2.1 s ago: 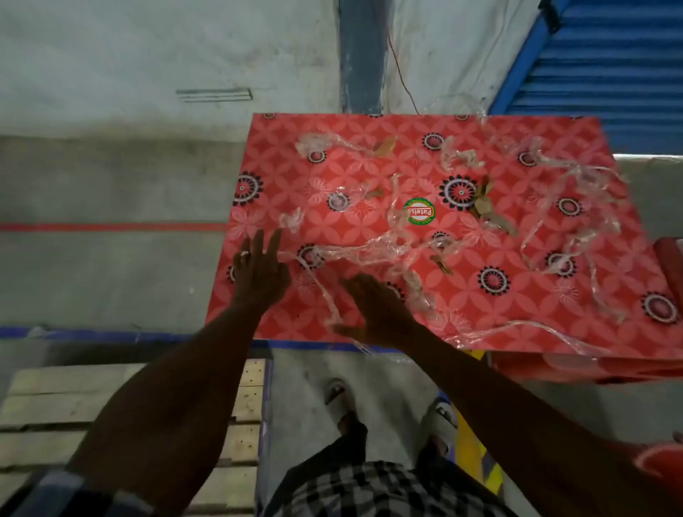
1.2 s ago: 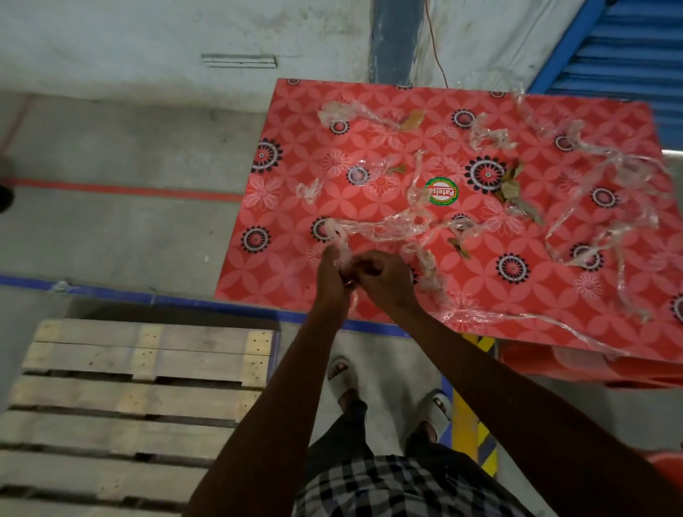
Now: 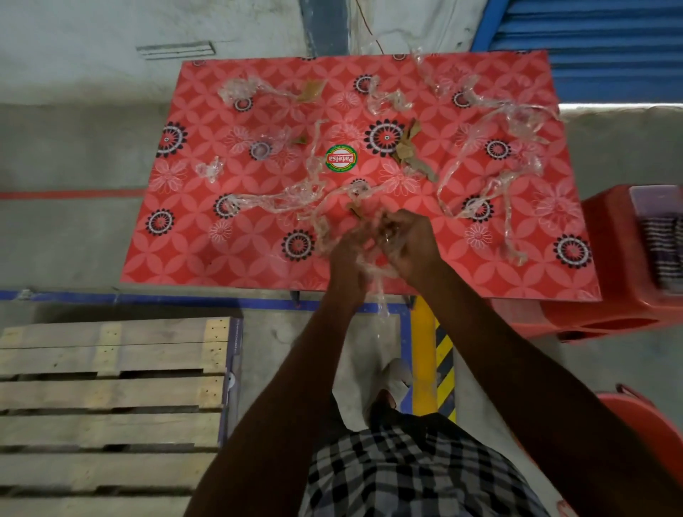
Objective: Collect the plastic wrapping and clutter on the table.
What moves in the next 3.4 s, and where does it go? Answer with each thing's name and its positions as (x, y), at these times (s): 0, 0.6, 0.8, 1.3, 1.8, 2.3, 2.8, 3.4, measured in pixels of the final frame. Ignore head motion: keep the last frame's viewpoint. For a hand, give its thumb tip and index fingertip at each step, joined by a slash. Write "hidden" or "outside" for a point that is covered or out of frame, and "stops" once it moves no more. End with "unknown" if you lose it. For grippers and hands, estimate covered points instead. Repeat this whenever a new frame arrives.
crumpled clear plastic wrap bundle: (283, 198) (283, 198) (283, 198) (283, 198) (283, 198) (272, 208) (262, 203) (269, 203)
thin clear plastic strip: (379, 272) (381, 264) (349, 256) hidden hidden hidden hidden hidden
left hand: (369, 235)/(376, 235) (370, 232)/(371, 244) (335, 217)/(348, 236) (278, 241)/(284, 239) (231, 219)/(239, 222) (251, 203)/(247, 206) (249, 189)/(250, 195) (255, 194)/(250, 186)
right hand: (385, 219)/(387, 215) (368, 223)/(362, 224) (343, 253)/(339, 242) (320, 266)/(317, 258) (257, 249)/(245, 236) (285, 219)/(286, 200) (271, 209)/(266, 210) (255, 221)/(248, 209)

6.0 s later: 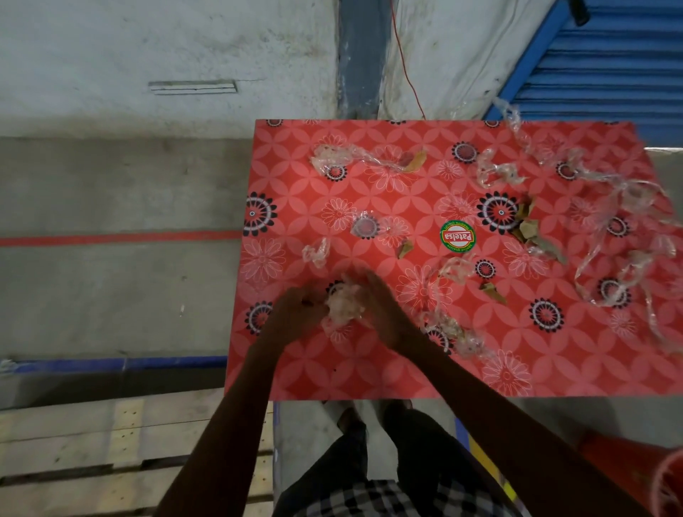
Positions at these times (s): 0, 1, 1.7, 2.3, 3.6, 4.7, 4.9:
crumpled clear plastic wrap bundle: (344, 304) (329, 278) (334, 280) (340, 278) (347, 278) stops
small clear plastic scrap: (316, 253) (302, 241) (311, 276) hidden hidden hidden hidden
clear plastic with brown tape end: (354, 157) (354, 157) (354, 157) (354, 157) (393, 171) (461, 173) (463, 176)
left hand: (322, 308)/(320, 313) (302, 240)/(303, 240) (321, 264)/(321, 260) (338, 272)/(336, 284) (387, 155)/(387, 155) (481, 147)/(471, 161) (480, 166)/(475, 156)
right hand: (353, 281)/(343, 269) (358, 233)/(359, 228) (337, 255)/(335, 248) (348, 282)/(339, 275) (406, 176)/(401, 159) (481, 181)/(482, 164) (493, 172)/(486, 176)

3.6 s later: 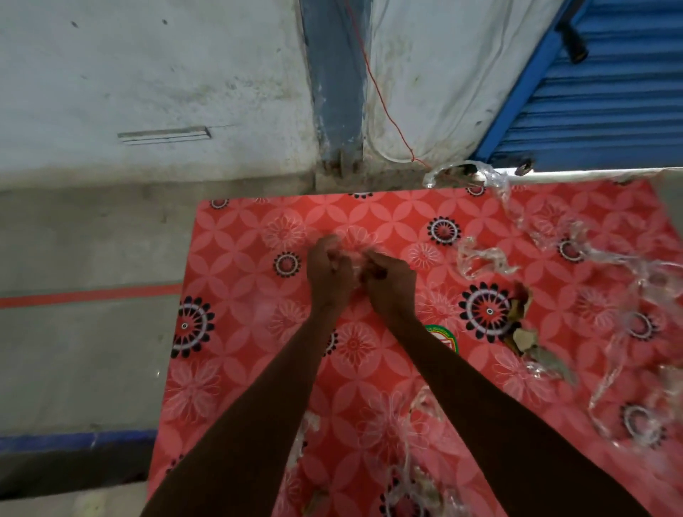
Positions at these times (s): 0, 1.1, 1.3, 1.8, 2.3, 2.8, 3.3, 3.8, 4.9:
clear plastic with brown tape end: (354, 261) (440, 263) (443, 267) (448, 255) (459, 250) (469, 245) (480, 240) (467, 284) hidden
twisted clear plastic scrap: (482, 259) (466, 255) (462, 261) hidden hidden hidden hidden hidden hidden
left hand: (342, 253)/(346, 246) (458, 238)/(448, 250) (458, 259)/(452, 244) (449, 232)/(452, 238) (451, 190)/(438, 159) (494, 177)/(481, 204) (490, 196)/(479, 225) (491, 258)/(494, 255) outside/(412, 462)
right hand: (368, 272)/(362, 251) (462, 274)/(463, 252) (474, 269)/(466, 271) (463, 263)/(457, 240) (516, 230)/(547, 210) (511, 210)/(510, 210) (493, 253)/(486, 235) (484, 297)/(479, 287) (486, 464)/(478, 439)

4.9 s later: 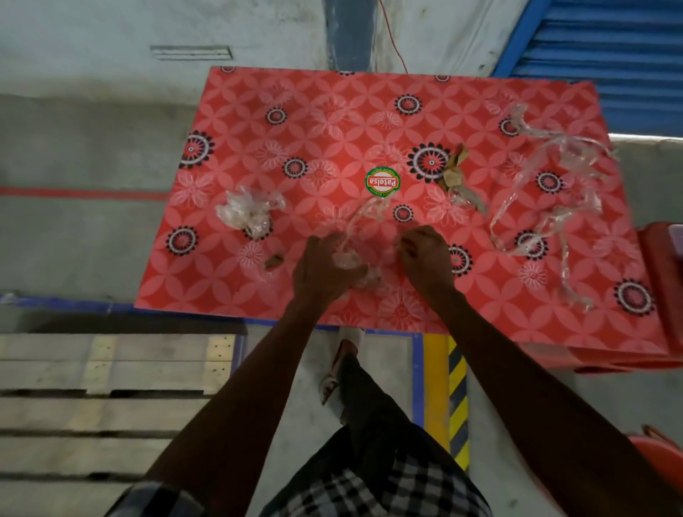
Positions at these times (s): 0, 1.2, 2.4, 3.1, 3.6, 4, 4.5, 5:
crumpled clear plastic wrap bundle: (245, 211) (245, 211) (262, 221) (254, 225) stops
tangled clear plastic piece: (357, 264) (323, 241) hidden hidden hidden hidden hidden hidden
crumpled brown scrap: (455, 180) (455, 180) (455, 180) (455, 180) (455, 180) (469, 156) hidden hidden
left hand: (372, 267)/(346, 238) (300, 218)/(321, 227) (220, 227)/(217, 213) (277, 182)/(279, 168) (336, 177)/(338, 166) (479, 194)/(484, 147) (473, 190)/(467, 183) (476, 193)/(473, 202)
right hand: (403, 252)/(401, 239) (303, 235)/(319, 209) (276, 205)/(277, 193) (341, 183)/(323, 181) (400, 189)/(392, 183) (487, 192)/(486, 184) (554, 188)/(550, 180) (584, 115)/(605, 98)

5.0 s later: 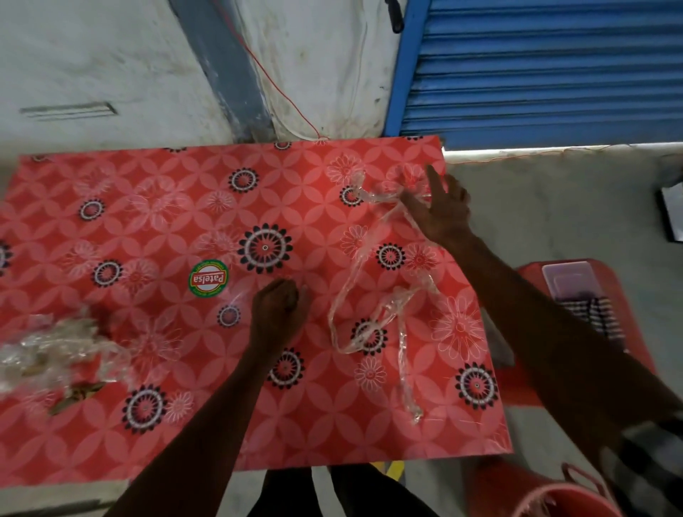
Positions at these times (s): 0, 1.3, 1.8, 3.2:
long clear plastic strip: (406, 203) (403, 322) (442, 304) (293, 326)
left hand: (302, 288)/(289, 306) (400, 333)/(391, 312) (423, 368)/(406, 360) (254, 345)/(283, 340)
right hand: (402, 191)/(428, 167) (408, 316)/(405, 303) (446, 315)/(440, 311) (253, 347)/(253, 350)

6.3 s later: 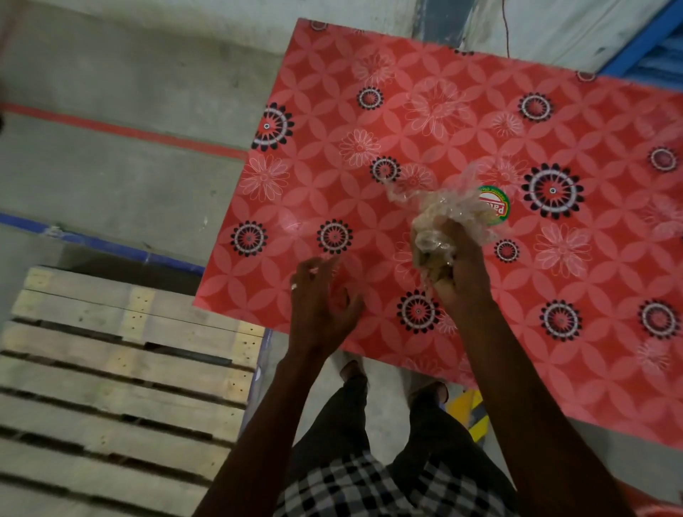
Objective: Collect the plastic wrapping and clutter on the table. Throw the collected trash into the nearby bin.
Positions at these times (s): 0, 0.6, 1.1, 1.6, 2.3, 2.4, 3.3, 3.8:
crumpled clear plastic wrap bundle: (448, 222) (460, 227) (482, 235) (555, 297) outside outside outside outside
left hand: (358, 287)/(343, 259) (366, 263)/(368, 242) (379, 199)/(386, 190) (528, 247)/(546, 245) outside outside outside outside
right hand: (434, 220)/(427, 223) (447, 227)/(439, 221) (468, 242)/(453, 229) (539, 291)/(521, 274) outside outside outside outside

